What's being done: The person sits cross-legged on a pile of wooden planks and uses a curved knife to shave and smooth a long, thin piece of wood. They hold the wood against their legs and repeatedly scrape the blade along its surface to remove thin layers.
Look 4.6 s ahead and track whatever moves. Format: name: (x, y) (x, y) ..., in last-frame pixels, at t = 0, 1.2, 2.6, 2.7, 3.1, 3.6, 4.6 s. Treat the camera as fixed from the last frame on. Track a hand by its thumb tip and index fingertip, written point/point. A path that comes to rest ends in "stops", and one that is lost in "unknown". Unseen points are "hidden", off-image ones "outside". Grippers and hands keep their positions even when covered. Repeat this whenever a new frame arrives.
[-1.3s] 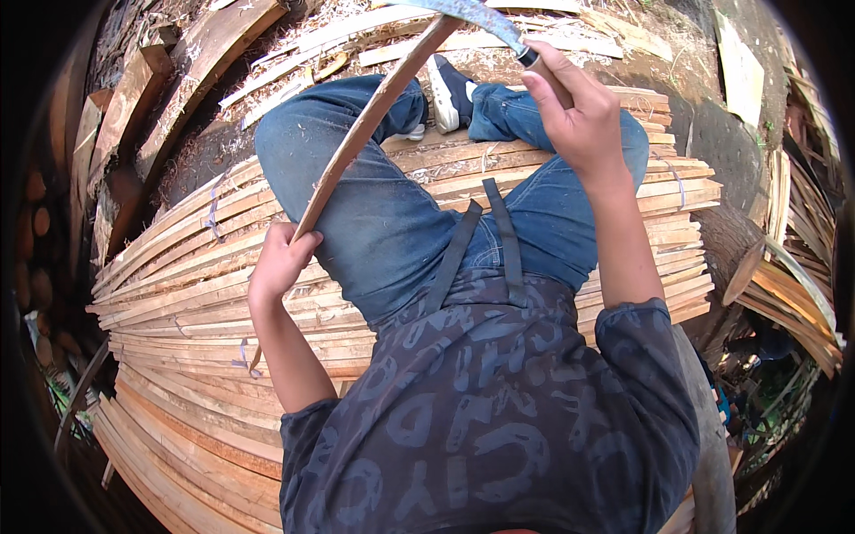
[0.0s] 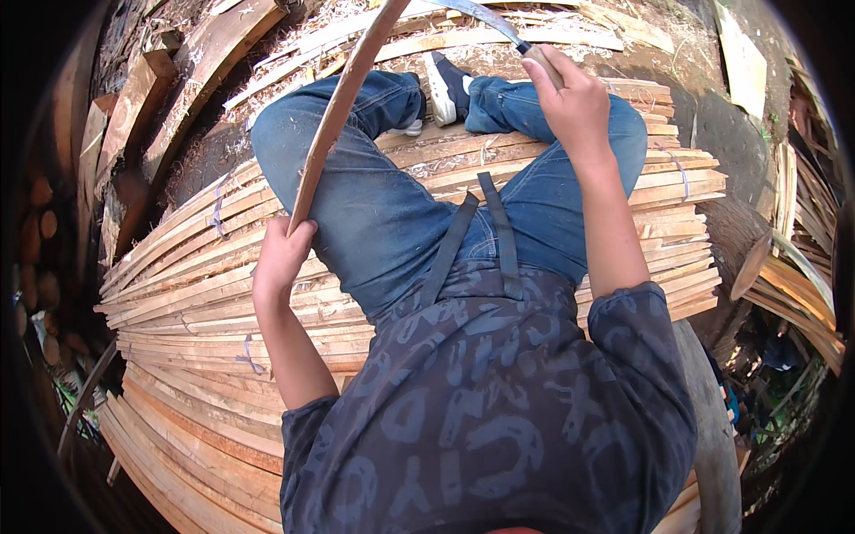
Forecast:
long thin wooden slat: (363, 56) (361, 114) (378, 117) (385, 112) (338, 146) (351, 133) (426, 114)
curved knife with wooden handle: (509, 33) (534, 22) outside (562, 2) (509, 49) (562, 45) (618, 125)
left hand: (310, 223)/(305, 247) (315, 224)/(309, 243) (313, 231)/(303, 243) (317, 230)/(305, 245) (313, 229)/(301, 242) (324, 213)/(300, 239) (365, 206)/(329, 223)
right hand: (517, 72)/(533, 57) (537, 59)/(552, 37) (580, 45)/(590, 44) (578, 55)/(585, 57) (520, 105)/(529, 89) (590, 98)/(583, 81) (652, 176)/(653, 138)

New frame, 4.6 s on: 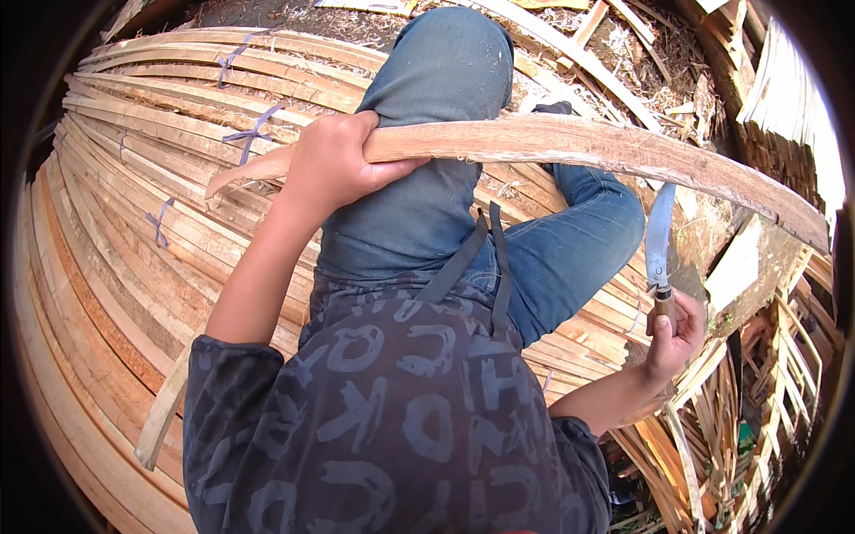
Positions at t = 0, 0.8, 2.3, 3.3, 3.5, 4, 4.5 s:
long thin wooden slat: (548, 139) (587, 168) (581, 131) (528, 111) (544, 120) (521, 109) (499, 101)
curved knife with wooden handle: (657, 264) (707, 289) (715, 274) (745, 269) (748, 289) (735, 261) (636, 234)
left hand: (424, 163)/(368, 148) (448, 166)/(403, 146) (417, 142)/(377, 138) stops
right hand: (656, 316)/(672, 291) (678, 331)/(697, 314) (690, 317)/(710, 301) (715, 312)/(734, 302) (716, 323)/(734, 312) (700, 305)/(723, 285) (628, 285)/(653, 262)

